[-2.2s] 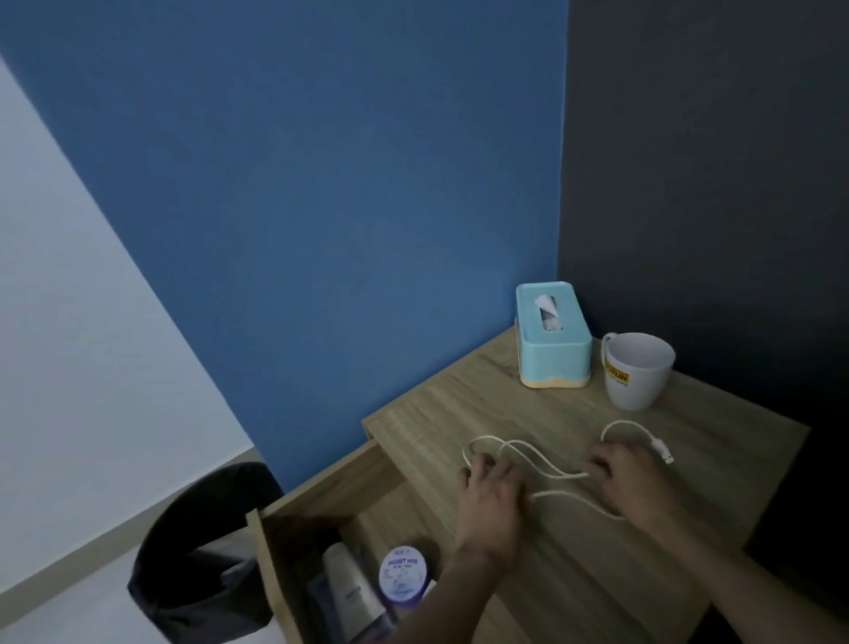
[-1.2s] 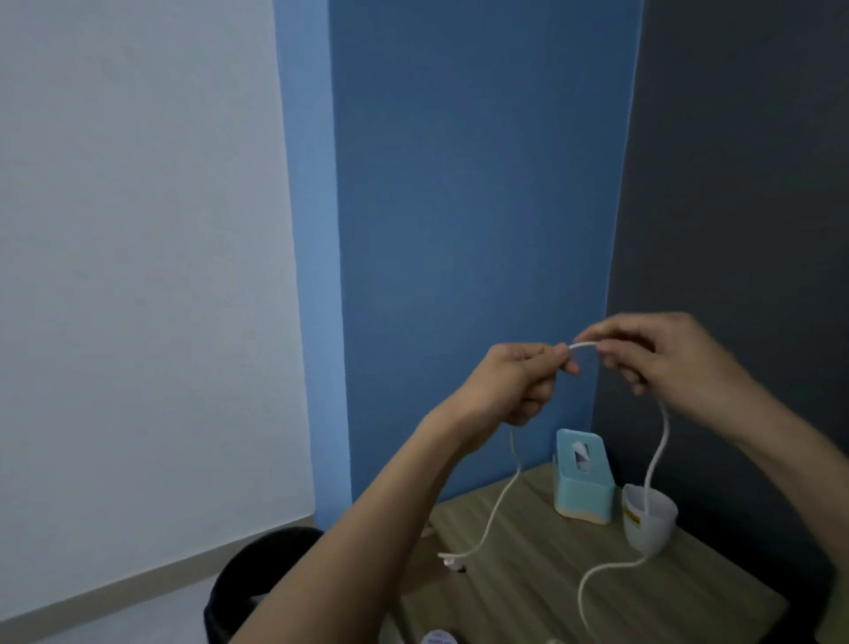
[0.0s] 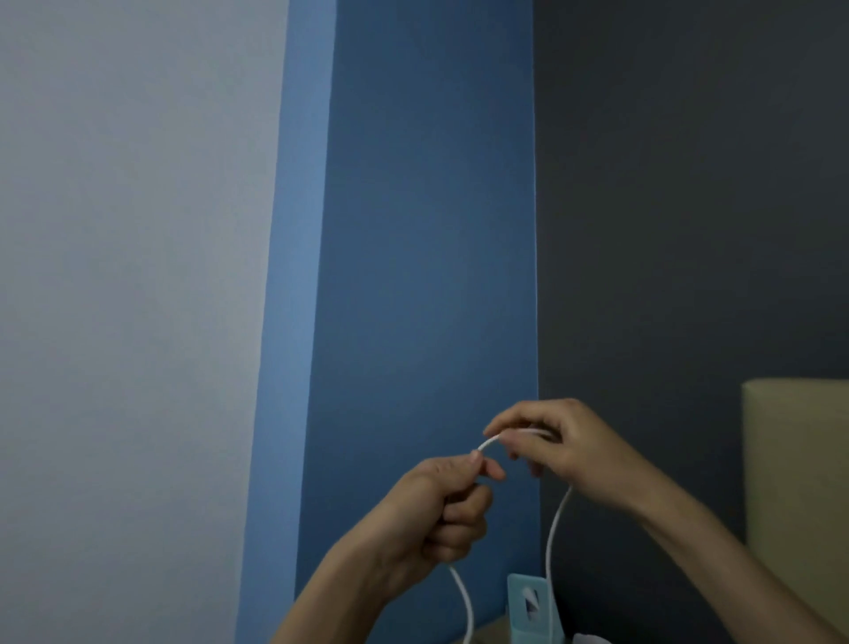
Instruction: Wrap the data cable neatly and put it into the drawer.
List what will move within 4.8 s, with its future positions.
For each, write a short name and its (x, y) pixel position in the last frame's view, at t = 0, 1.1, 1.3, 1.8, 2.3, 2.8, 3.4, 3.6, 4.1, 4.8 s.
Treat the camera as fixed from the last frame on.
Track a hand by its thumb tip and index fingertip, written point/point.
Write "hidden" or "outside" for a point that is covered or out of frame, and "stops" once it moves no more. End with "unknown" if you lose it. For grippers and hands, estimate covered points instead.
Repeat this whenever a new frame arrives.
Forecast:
white USB data cable: (511, 433) (582, 526) (559, 450) (532, 572) (533, 596) (535, 564) (442, 525) (450, 529) (436, 538) (477, 560)
left hand: (479, 449)/(499, 477) (525, 524)/(597, 497) (515, 594)/(618, 490) (510, 500)/(574, 464) (496, 508)/(557, 525) (485, 453)/(525, 412) (461, 505)/(528, 409) (478, 468)/(507, 413) (444, 404)/(513, 428) (473, 464)/(528, 511)
right hand: (498, 430)/(488, 442) (542, 432)/(526, 434) (515, 403)/(519, 419) (487, 393)/(488, 417) (483, 408)/(475, 428) (509, 527)/(468, 536) (438, 530)/(448, 581) (438, 540)/(455, 581) (425, 543)/(448, 582) (431, 582)/(482, 591)

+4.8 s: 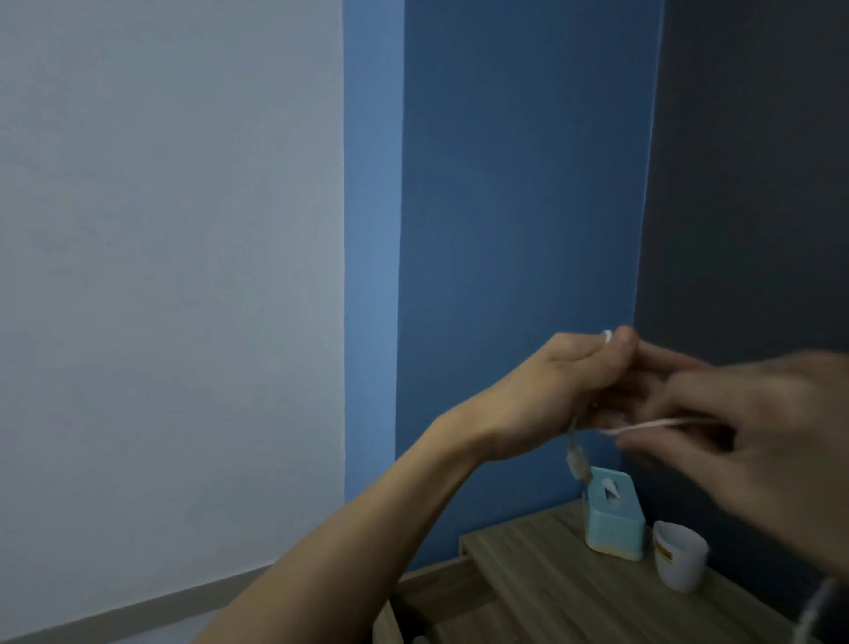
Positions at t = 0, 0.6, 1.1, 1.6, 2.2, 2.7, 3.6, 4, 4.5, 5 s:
white USB data cable: (637, 426) (682, 337) (640, 392) (605, 375) (650, 389) (626, 400) (628, 402) (606, 383) (591, 377) (637, 414)
left hand: (628, 332)/(687, 387) (667, 383)/(704, 436) (659, 409)/(737, 387) (623, 347)/(665, 305) (675, 388)/(735, 444) (641, 365)/(709, 323) (662, 406)/(730, 413) (624, 364)/(684, 313) (596, 354)/(633, 320) (640, 421)/(696, 468)
right hand: (607, 434)/(645, 455) (650, 359)/(668, 352) (659, 396)/(628, 395) (611, 429)/(622, 484) (674, 336)/(656, 352) (614, 419)/(645, 448) (640, 351)/(624, 352) (613, 396)/(632, 436) (615, 456)/(616, 468) (637, 403)/(670, 413)

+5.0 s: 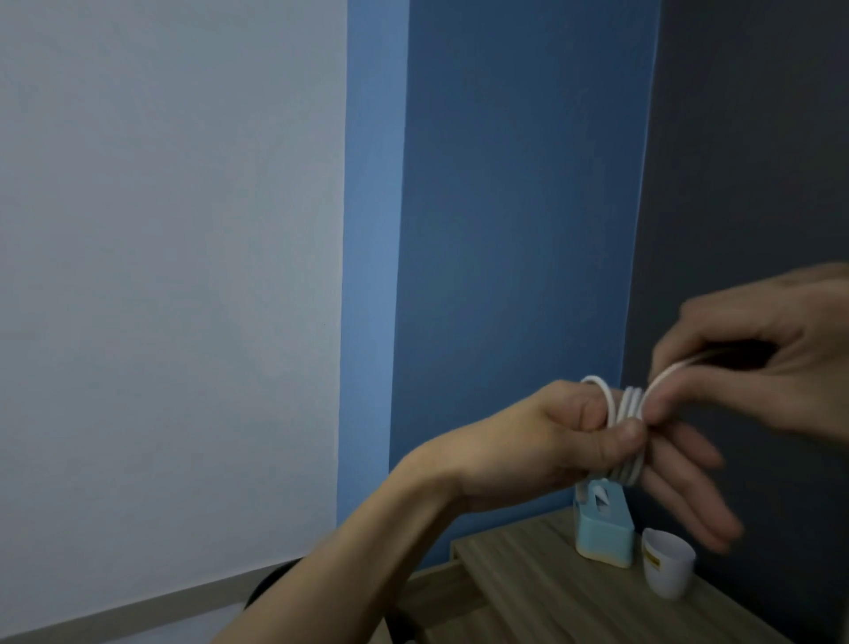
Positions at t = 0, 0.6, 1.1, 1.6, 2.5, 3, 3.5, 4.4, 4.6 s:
white USB data cable: (626, 414) (614, 386) (554, 351) (633, 415) (566, 371) (629, 422) (582, 397) (616, 395) (584, 372)
left hand: (629, 422)/(681, 467) (638, 384)/(680, 343) (584, 364)/(599, 329) (649, 431)/(712, 433) (602, 382)/(629, 368) (652, 445)/(687, 463) (607, 406)/(632, 424) (636, 408)/(682, 421) (620, 385)/(656, 362)
right hand: (626, 403)/(656, 413) (625, 394)/(618, 405) (619, 430)/(618, 489) (666, 360)/(637, 356) (669, 434)/(647, 474) (705, 423)/(634, 394) (663, 415)/(661, 374) (643, 407)/(621, 419) (605, 453)/(595, 491)

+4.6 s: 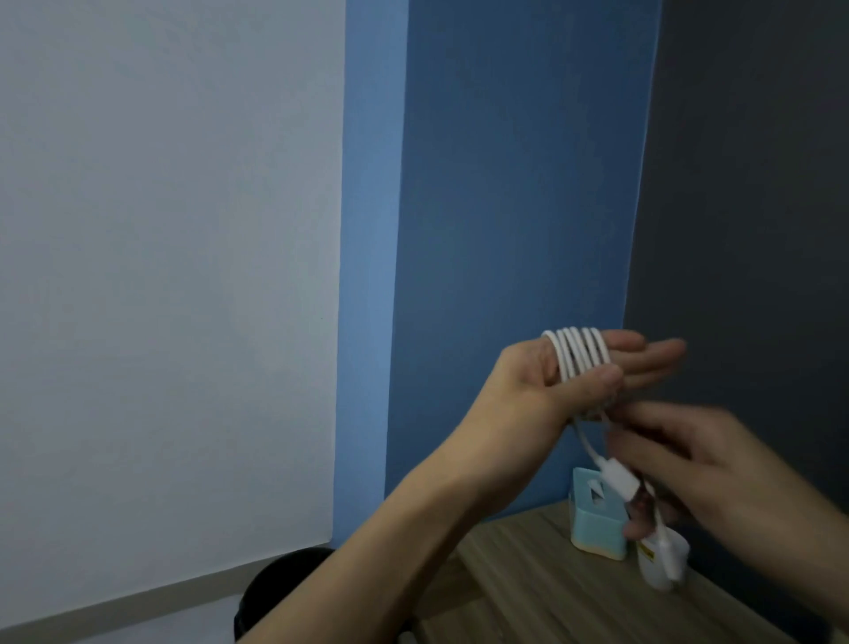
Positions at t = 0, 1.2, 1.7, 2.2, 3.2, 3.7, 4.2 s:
white USB data cable: (581, 361) hidden hidden hidden (633, 414) hidden hidden

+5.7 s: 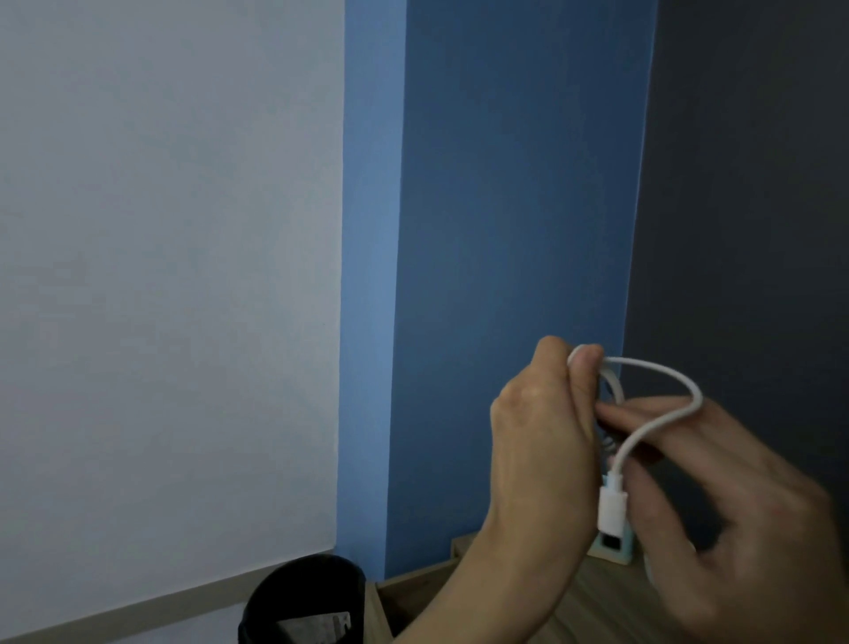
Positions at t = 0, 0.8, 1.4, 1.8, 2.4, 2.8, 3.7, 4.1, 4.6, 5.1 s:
white USB data cable: (613, 396) (626, 404) (666, 404) (654, 404) (640, 404) (631, 404) (572, 409) (614, 406) (621, 414) (665, 416)
left hand: (601, 337)/(599, 398) (617, 346)/(612, 402) (666, 350)/(641, 405) unknown
right hand: (625, 459)/(577, 416) (701, 401)/(691, 366) (613, 409)/(580, 405) unknown

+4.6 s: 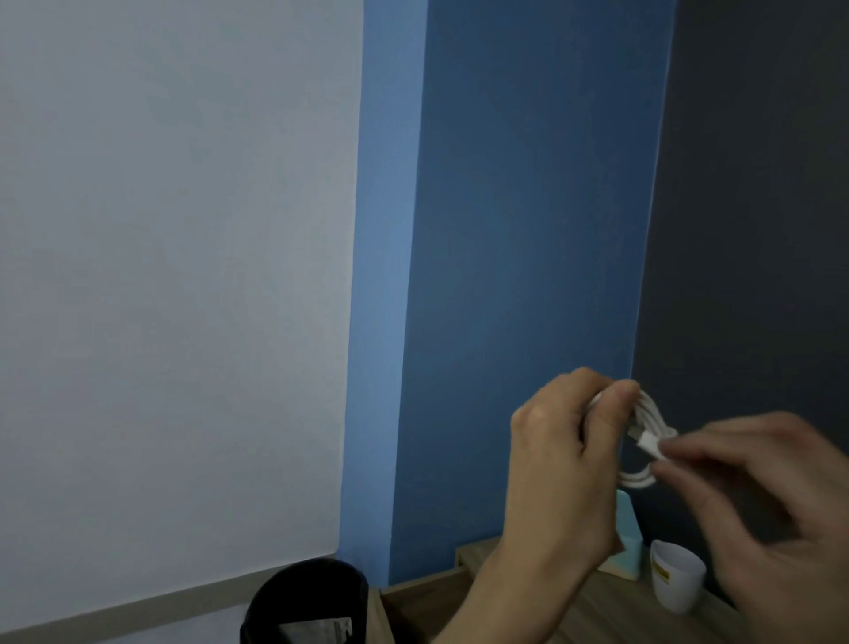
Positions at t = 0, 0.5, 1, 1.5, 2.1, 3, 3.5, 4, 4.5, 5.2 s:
white USB data cable: (642, 432) (688, 435) (649, 441) (654, 440) (677, 442) (651, 444) (641, 450) (633, 448) (608, 458) (650, 452)
left hand: (638, 376)/(639, 416) (682, 396)/(679, 422) (637, 387)/(653, 413) (654, 386)/(668, 410) (631, 481)/(635, 459) (619, 457)/(635, 445) (640, 460)/(625, 444) (616, 450)/(595, 421) (595, 474)/(560, 410) (685, 543)/(669, 464)
right hand: (661, 455)/(637, 443) (608, 434)/(628, 421) (740, 522)/(646, 470) (756, 497)/(652, 439) (764, 417)/(687, 428) (748, 450)/(650, 445) (703, 446)/(658, 426) (701, 454)/(645, 446) (672, 464)/(618, 453) (703, 476)/(636, 462)

